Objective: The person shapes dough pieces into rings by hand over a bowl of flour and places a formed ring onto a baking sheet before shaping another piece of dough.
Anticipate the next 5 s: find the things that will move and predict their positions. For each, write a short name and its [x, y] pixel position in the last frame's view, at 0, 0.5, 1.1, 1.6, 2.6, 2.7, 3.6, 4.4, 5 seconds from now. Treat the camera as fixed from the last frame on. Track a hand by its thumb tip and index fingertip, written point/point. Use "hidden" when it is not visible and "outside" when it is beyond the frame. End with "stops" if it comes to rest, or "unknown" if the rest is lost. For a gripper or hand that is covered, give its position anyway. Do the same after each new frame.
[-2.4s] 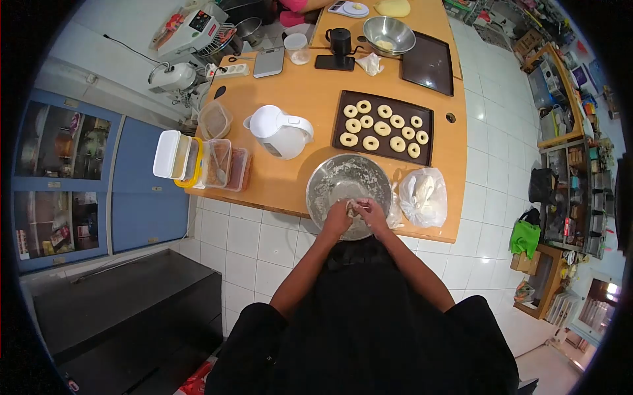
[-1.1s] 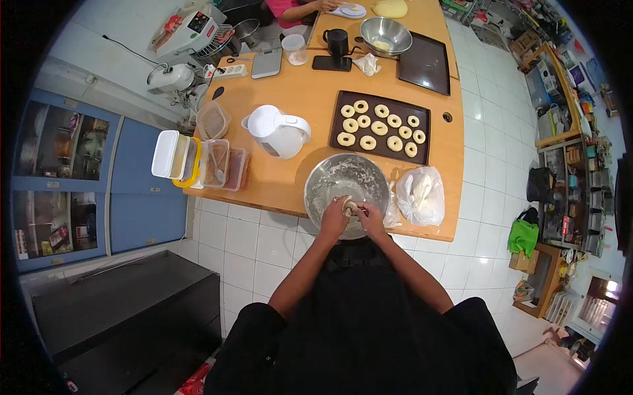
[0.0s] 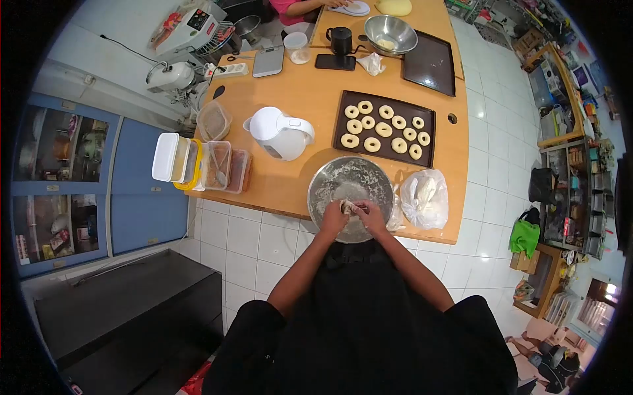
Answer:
left hand: [347, 210]/[347, 203] [349, 209]/[347, 201] [353, 210]/[351, 200] [353, 210]/[354, 197] stops

